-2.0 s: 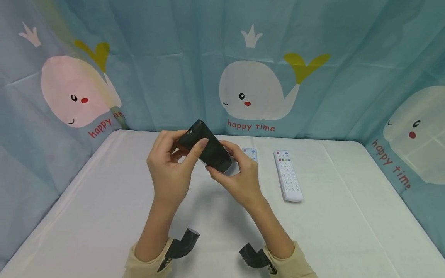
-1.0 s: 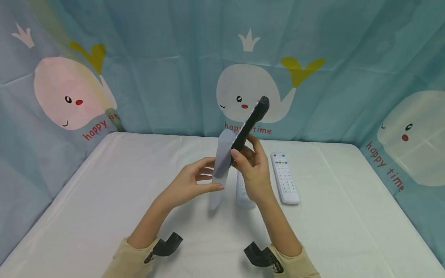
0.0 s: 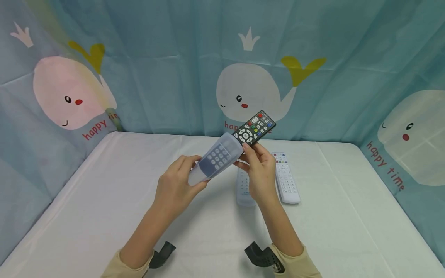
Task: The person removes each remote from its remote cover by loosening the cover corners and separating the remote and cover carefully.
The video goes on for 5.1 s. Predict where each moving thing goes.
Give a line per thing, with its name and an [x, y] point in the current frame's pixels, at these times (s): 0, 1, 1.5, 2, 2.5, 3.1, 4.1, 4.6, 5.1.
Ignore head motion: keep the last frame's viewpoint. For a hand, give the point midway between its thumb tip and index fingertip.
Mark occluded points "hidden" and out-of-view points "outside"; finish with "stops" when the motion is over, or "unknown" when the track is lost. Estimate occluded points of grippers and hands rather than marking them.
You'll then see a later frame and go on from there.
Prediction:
black remote control: [238, 144] [253, 137] [247, 140] [233, 153] [229, 161] [220, 172] [215, 176] stops
translucent silicone remote cover: [216, 160] [200, 166] [191, 161] [189, 163] [183, 165] [164, 174] [132, 183] [125, 184] [125, 185]
left hand: [197, 171] [183, 175] [180, 171] [181, 168] [173, 167] [152, 171] [119, 177] [108, 183] [105, 187]
right hand: [240, 141] [255, 135] [250, 137] [237, 146] [231, 151] [220, 160] [213, 164] stops

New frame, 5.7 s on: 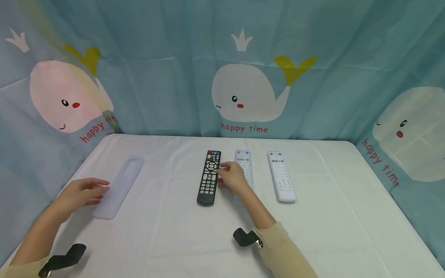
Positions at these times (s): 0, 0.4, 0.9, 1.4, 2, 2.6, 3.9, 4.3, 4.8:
left hand: [98, 187] [105, 182] [135, 169] [171, 162] [200, 155] [229, 165] [232, 174] [232, 173] [232, 168]
right hand: [213, 168] [217, 166] [230, 164] [245, 163] [249, 163] [248, 166] [246, 172] [247, 170] [248, 167]

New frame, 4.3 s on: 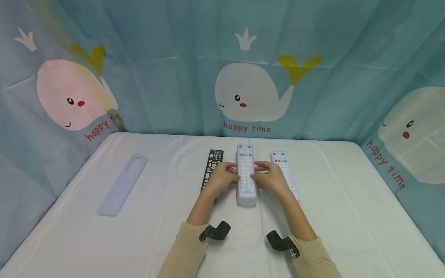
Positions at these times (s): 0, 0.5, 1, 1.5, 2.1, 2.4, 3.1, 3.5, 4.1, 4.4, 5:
white remote control: [246, 174] [246, 169] [248, 164] [253, 155] [251, 162] [252, 167] [250, 166] stops
translucent silicone remote cover: [246, 174] [246, 169] [248, 164] [253, 155] [251, 162] [252, 167] [250, 166] stops
left hand: [234, 172] [235, 168] [236, 161] [239, 155] [241, 156] [242, 160] [240, 158] [239, 156] [238, 155] [239, 154] [239, 151]
right hand: [249, 170] [250, 166] [253, 161] [260, 153] [256, 154] [255, 156] [253, 154] [253, 153] [254, 151] stops

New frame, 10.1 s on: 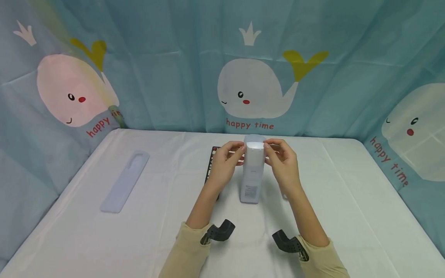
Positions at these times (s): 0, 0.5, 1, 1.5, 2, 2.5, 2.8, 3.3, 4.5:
white remote control: [253, 171] [253, 172] [253, 173] [254, 173] [255, 170] [256, 168] [256, 167] [258, 164] [255, 159]
translucent silicone remote cover: [253, 171] [253, 172] [253, 173] [254, 173] [254, 170] [256, 168] [256, 167] [257, 164] [252, 159]
left hand: [242, 146] [241, 147] [241, 148] [242, 148] [247, 149] [250, 160] [246, 170] [241, 180] [218, 171]
right hand: [262, 143] [255, 149] [251, 151] [251, 151] [256, 147] [264, 143] [266, 141] [271, 139] [274, 143]

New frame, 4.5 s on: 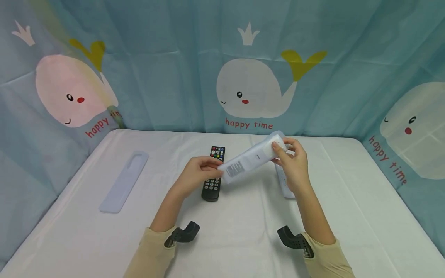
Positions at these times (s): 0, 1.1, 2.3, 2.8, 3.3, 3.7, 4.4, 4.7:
white remote control: [254, 158] [253, 155] [255, 155] [256, 154] [258, 153] [260, 152] [264, 150] [263, 150]
left hand: [218, 170] [215, 166] [212, 165] [211, 165] [210, 166] [210, 166] [207, 165] [206, 165]
right hand: [273, 143] [274, 141] [278, 138] [281, 137] [284, 137] [285, 137] [290, 136] [291, 136]

